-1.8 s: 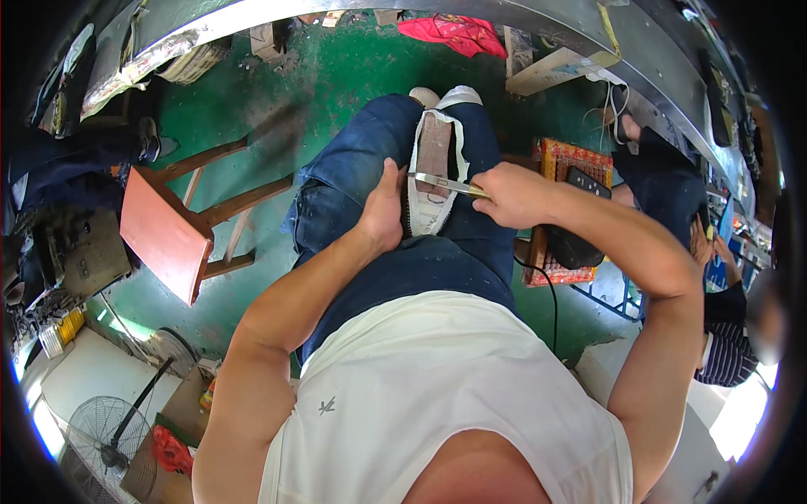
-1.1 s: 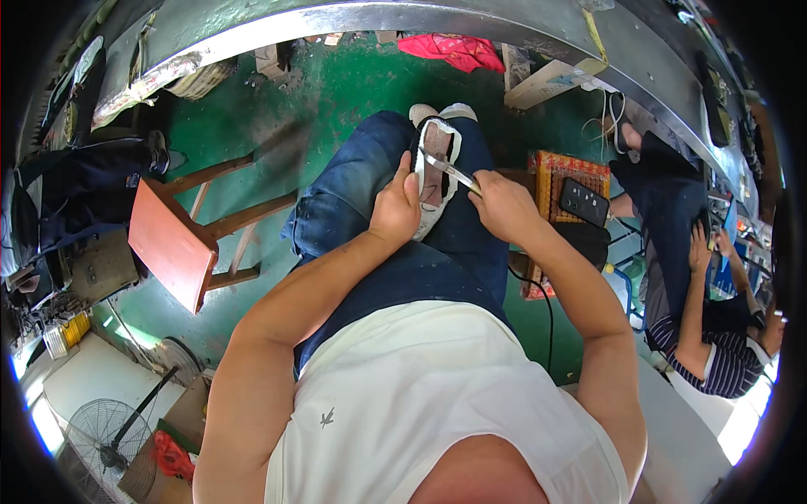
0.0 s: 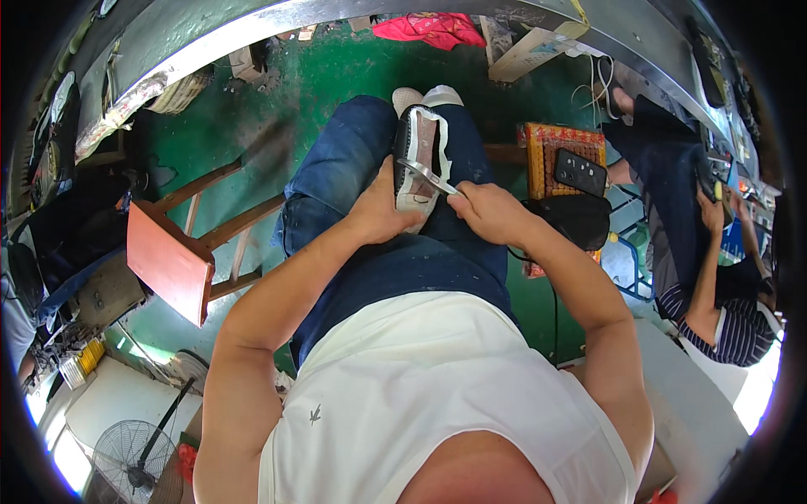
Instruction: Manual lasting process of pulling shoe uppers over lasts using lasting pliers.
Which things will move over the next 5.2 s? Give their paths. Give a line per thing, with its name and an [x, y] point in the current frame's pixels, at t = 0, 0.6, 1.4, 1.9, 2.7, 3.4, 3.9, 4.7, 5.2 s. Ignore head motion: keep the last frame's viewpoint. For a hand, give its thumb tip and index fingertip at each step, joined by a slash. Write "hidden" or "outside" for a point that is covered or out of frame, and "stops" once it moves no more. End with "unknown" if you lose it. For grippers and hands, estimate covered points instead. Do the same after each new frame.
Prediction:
metal lasting pliers: [439, 183] [492, 144] [450, 179] [465, 178] [449, 186] [454, 137] [448, 204] [471, 237] [473, 168]
black shoe on last: [420, 164] [401, 159] [421, 175] [427, 178] [418, 172] [422, 177] [420, 178] [432, 169] [427, 176]
left hand: [419, 207]/[392, 157] [423, 80]/[402, 67] [390, 145]/[403, 148] [394, 148]/[404, 148] [411, 149]/[406, 143] [436, 158]/[417, 151] [430, 158]/[420, 151] [436, 192]/[399, 142] [429, 224]/[385, 158]
right hand: [452, 196]/[462, 204] [488, 171]/[479, 171] [468, 200]/[469, 189] [479, 204]/[479, 191] [446, 208]/[449, 222] [469, 159]/[487, 170] [476, 222]/[475, 199] [487, 250]/[494, 244] [486, 191]/[486, 207]

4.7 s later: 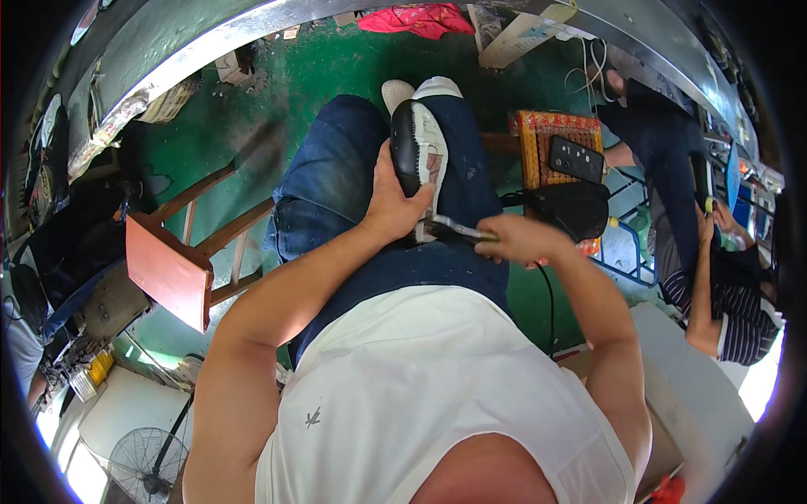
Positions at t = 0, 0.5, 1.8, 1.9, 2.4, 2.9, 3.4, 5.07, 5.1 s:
metal lasting pliers: [464, 231] [462, 161] outside outside outside outside outside outside outside
left hand: [426, 187]/[385, 138] [420, 220]/[372, 155] outside outside outside [299, 99]/[289, 70] [254, 230]/[256, 226] [227, 111]/[234, 93] [218, 89]/[226, 73]
right hand: [481, 242]/[489, 236] [475, 185]/[477, 200] outside outside outside outside outside [518, 13]/outside [518, 6]/outside

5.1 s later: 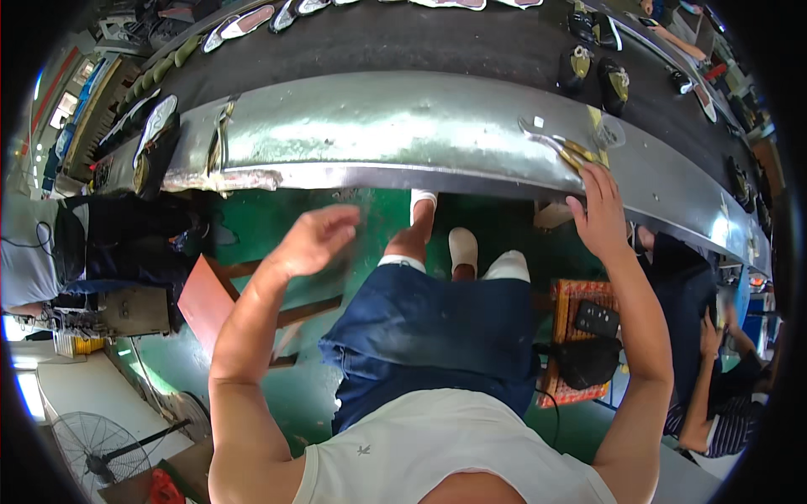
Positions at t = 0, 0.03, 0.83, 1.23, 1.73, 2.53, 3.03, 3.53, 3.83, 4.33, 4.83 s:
metal lasting pliers: [559, 146] [559, 146] [556, 151] [550, 151] [543, 142] [556, 232] [489, 326] [479, 308] [518, 327] [490, 306] [477, 296]
black shoe on last: outside outside outside outside [367, 46] [381, 118] [456, 319] [454, 321] [457, 312] [459, 341] [457, 334]
black shoe on last: outside outside outside outside [321, 47] [283, 112] stops
left hand: [351, 231]/[356, 217] [349, 210]/[355, 198] outside/[334, 2] [399, 1]/outside [309, 88]/[286, 109] [380, 81]/[367, 71] [452, 279]/[456, 255] [447, 282]/[451, 257] [453, 329]/[444, 273] [460, 358]/[457, 309] [454, 354]/[448, 299]
right hand: [570, 208]/[577, 179] [571, 200]/[580, 170] [572, 199]/[585, 164] [566, 199]/[580, 166] [561, 182]/[571, 148] [550, 268]/[548, 254] [486, 350]/[479, 344] [477, 326]/[483, 324] [499, 348]/[500, 332] [470, 326]/[473, 312] [465, 320]/[470, 305]

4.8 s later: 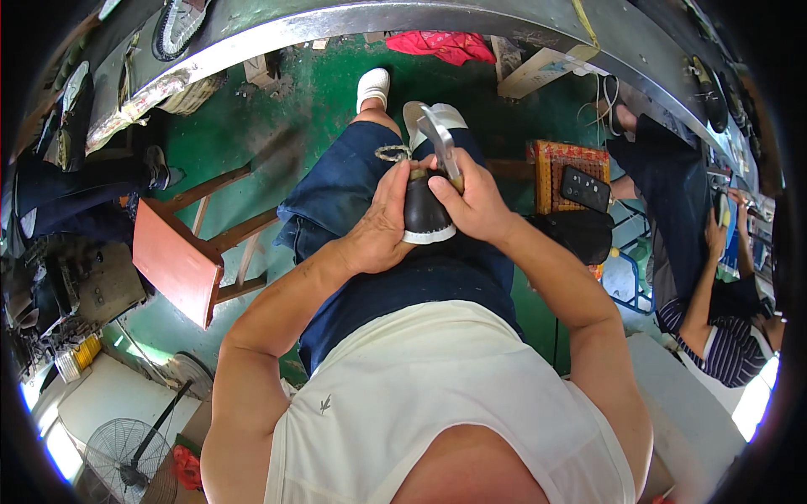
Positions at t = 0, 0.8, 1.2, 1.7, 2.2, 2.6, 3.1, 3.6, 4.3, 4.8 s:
metal lasting pliers: [444, 149] [449, 100] [466, 184] [495, 198] [447, 212] [437, 228] [456, 179] [474, 173] [464, 159] [458, 186]
black shoe on last: [426, 207] [421, 153] [426, 185] [432, 188] [436, 189] [426, 174] [433, 170] [437, 164] [437, 172] [439, 175]
left hand: [426, 231]/[405, 157] [423, 186]/[392, 123] [407, 174]/[411, 175] [426, 232]/[411, 175] [423, 219]/[409, 185] [386, 177]/[393, 169] [409, 183]/[400, 162] [435, 196]/[446, 167] [428, 202]/[443, 187] [427, 208]/[409, 153]
right hand: [433, 182]/[436, 164] [422, 175]/[447, 119] [443, 208]/[442, 199] [493, 224]/[488, 213] [481, 226]/[481, 211] [444, 251]/[451, 242] [482, 188]/[472, 169] [491, 177]/[488, 167] [472, 178]/[481, 194] [464, 209]/[477, 220]

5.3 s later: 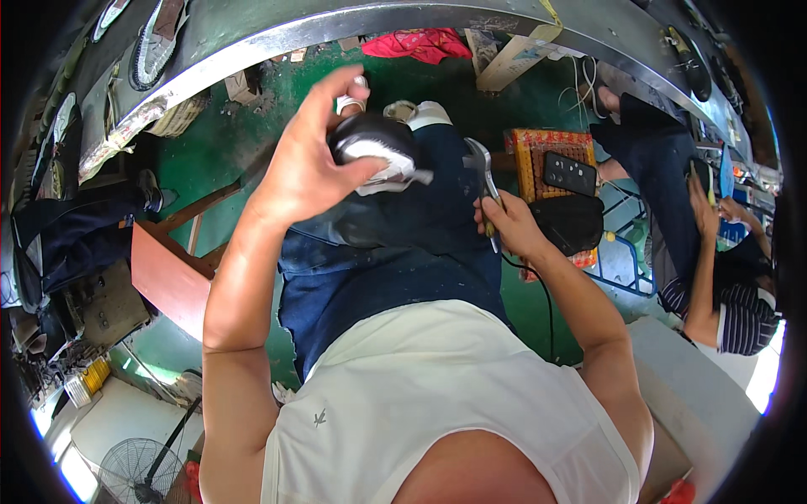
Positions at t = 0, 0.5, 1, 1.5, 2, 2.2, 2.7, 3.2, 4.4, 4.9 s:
metal lasting pliers: [488, 183] [453, 197] [436, 178] [421, 187] [464, 194] [447, 151] [451, 207] [430, 211] [447, 242] [436, 193]
black shoe on last: [376, 151] [411, 184] [410, 188] [399, 190] [411, 187] [416, 189] [408, 189] [412, 187] [426, 178] [417, 195]
left hand: [376, 164]/[364, 77] [387, 148]/[402, 150] [380, 164]/[399, 161] [375, 168]/[397, 166] [411, 162]/[406, 160] [417, 164]/[411, 164] [415, 167]/[411, 166] [416, 166]/[411, 165] [420, 208]/[394, 162] [414, 238]/[384, 174]
right hand: [483, 201]/[475, 207] [468, 230]/[463, 214] [476, 199]/[467, 174] [434, 212]/[449, 209] [466, 216]/[461, 229] [454, 165]/[457, 185] [464, 227]/[468, 222] [464, 223]/[463, 215] [471, 245]/[477, 235] [444, 202]/[457, 204]

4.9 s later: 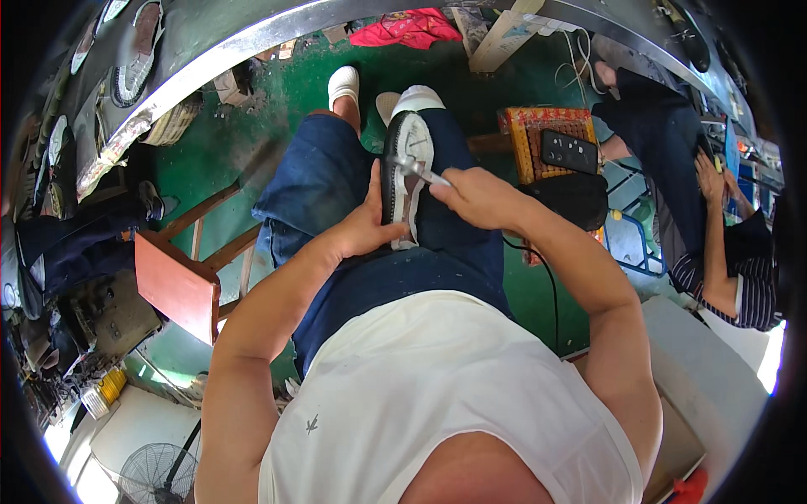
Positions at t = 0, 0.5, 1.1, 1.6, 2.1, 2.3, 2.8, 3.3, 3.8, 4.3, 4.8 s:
metal lasting pliers: [426, 175] [460, 16] outside outside outside [446, 77] [382, 107] [396, 99] [401, 152] [397, 134] [450, 206]
black shoe on last: [406, 179] [344, 122] outside outside hidden hidden hidden hidden hidden hidden hidden
black shoe on last: [137, 53] [137, 53] [137, 53] [133, 82] [358, 167] [371, 167] [379, 168] [381, 166] [381, 168] [376, 167] [368, 147]
left hand: [408, 223]/[373, 160] [326, 162]/[342, 123] outside [140, 30]/[139, 37] [339, 133]/[313, 94] [355, 131]/[348, 101] [358, 122]/[359, 99] [360, 118]/[361, 100] [357, 119]/[360, 100] [353, 125]/[354, 104] [361, 169]/[312, 106]
right hand: [435, 184]/[450, 186] [464, 35]/[488, 36] outside outside [461, 0]/outside [455, 115]/[460, 107] [391, 148]/[394, 110] [398, 134]/[411, 130] [397, 169]/[394, 178] [407, 157]/[415, 148] [460, 230]/[444, 210]

